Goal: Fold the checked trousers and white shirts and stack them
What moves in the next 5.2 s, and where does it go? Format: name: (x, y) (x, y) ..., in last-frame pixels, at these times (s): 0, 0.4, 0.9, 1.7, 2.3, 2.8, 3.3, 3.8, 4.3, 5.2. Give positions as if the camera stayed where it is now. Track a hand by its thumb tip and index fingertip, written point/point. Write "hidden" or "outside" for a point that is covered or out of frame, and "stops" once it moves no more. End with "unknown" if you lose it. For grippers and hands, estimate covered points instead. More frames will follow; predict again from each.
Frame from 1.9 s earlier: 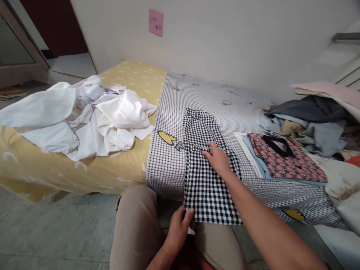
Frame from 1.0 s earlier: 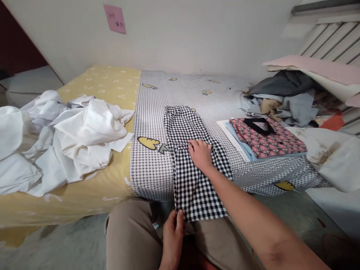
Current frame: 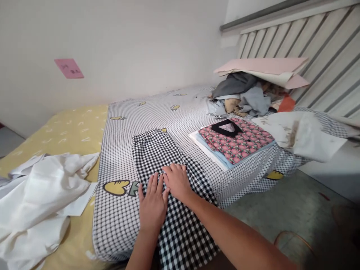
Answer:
black-and-white checked trousers: (169, 189) (169, 189) (169, 189) (177, 189) (171, 188) stops
left hand: (167, 189)/(162, 175) (167, 188)/(160, 175) (166, 185)/(159, 174) (166, 184)/(159, 173) (166, 186)/(159, 174) (164, 187)/(160, 176) (165, 187)/(160, 175) (143, 192)/(142, 180) (134, 202)/(146, 183) (138, 201)/(152, 186)
right hand: (164, 173)/(163, 170) (179, 183)/(175, 171) (230, 194)/(223, 194) (226, 236)/(226, 237) (235, 204)/(231, 201) (158, 170)/(156, 162) (159, 157)/(160, 150) (161, 156)/(161, 151) unknown

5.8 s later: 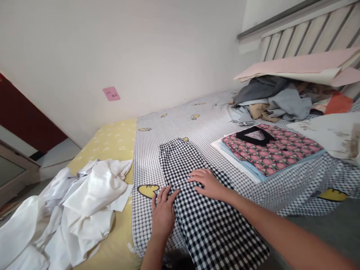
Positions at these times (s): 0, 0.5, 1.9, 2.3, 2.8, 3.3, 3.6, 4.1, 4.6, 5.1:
left hand: (166, 204)/(177, 190) (166, 203)/(177, 189) (167, 202)/(178, 189) (167, 202)/(178, 189) (167, 204)/(174, 195) (187, 181)/(191, 177) (187, 185)/(189, 181) (185, 185)/(187, 182) (185, 183)/(188, 184) (184, 179)/(189, 180)
right hand: (195, 184)/(188, 180) (192, 178)/(190, 179) (193, 174)/(189, 180) (195, 172)/(190, 177) (193, 180)/(190, 179) (192, 176)/(190, 179) (194, 176)/(191, 178) (196, 180)/(192, 180) (194, 179)/(191, 180) (193, 176)/(190, 180)

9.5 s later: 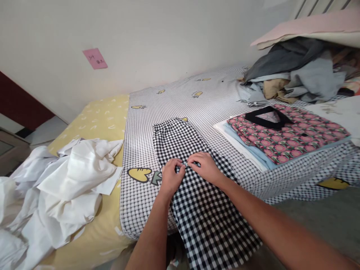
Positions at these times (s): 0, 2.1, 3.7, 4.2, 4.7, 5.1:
black-and-white checked trousers: (195, 181) (195, 189) hidden hidden (201, 211) (183, 167)
left hand: (183, 166)/(183, 169) (158, 236)/(167, 218) (162, 247)/(166, 237) (166, 238)/(175, 219) (167, 214)/(178, 209) (166, 188)/(171, 197)

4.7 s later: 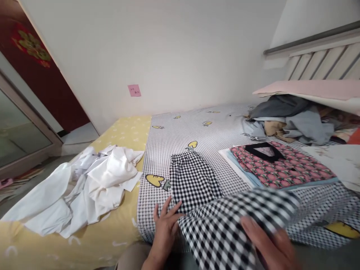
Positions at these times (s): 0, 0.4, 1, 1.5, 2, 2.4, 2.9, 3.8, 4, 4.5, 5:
black-and-white checked trousers: (204, 204) (192, 178) stops
left hand: (174, 218)/(183, 216) (176, 194)/(178, 204) (174, 192)/(177, 199) (175, 189)/(175, 196) (174, 198)/(177, 205) (181, 193)/(183, 188) (191, 184)/(187, 175) (192, 186)/(186, 176) (192, 185)/(186, 175) (191, 185)/(185, 174) (183, 173)/(178, 167)
right hand: (225, 202)/(228, 207) (208, 150)/(204, 152) (219, 180)/(221, 185) (230, 187)/(229, 184) (198, 182)/(195, 174) (199, 183)/(196, 174) (204, 184)/(203, 174) (182, 159)/(182, 154) (183, 158)/(183, 153) (211, 189)/(207, 178) (214, 190)/(209, 178)

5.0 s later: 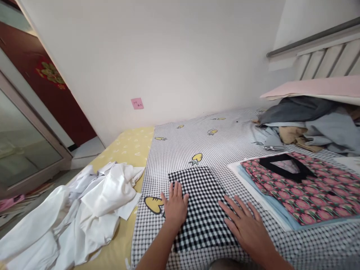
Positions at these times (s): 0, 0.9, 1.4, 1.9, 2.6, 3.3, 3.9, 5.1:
left hand: (187, 194)/(181, 185) (179, 175)/(175, 171) (174, 192)/(168, 185) (172, 199)/(167, 189) (173, 198)/(168, 188) (173, 198)/(168, 189) (173, 197)/(167, 187) (175, 195)/(169, 188)
right hand: (226, 217)/(218, 201) (229, 218)/(219, 201) (228, 216)/(219, 201) (222, 200)/(218, 192) (182, 176)/(184, 170) (186, 192)/(186, 181) (172, 182)/(172, 177) (221, 193)/(216, 183)

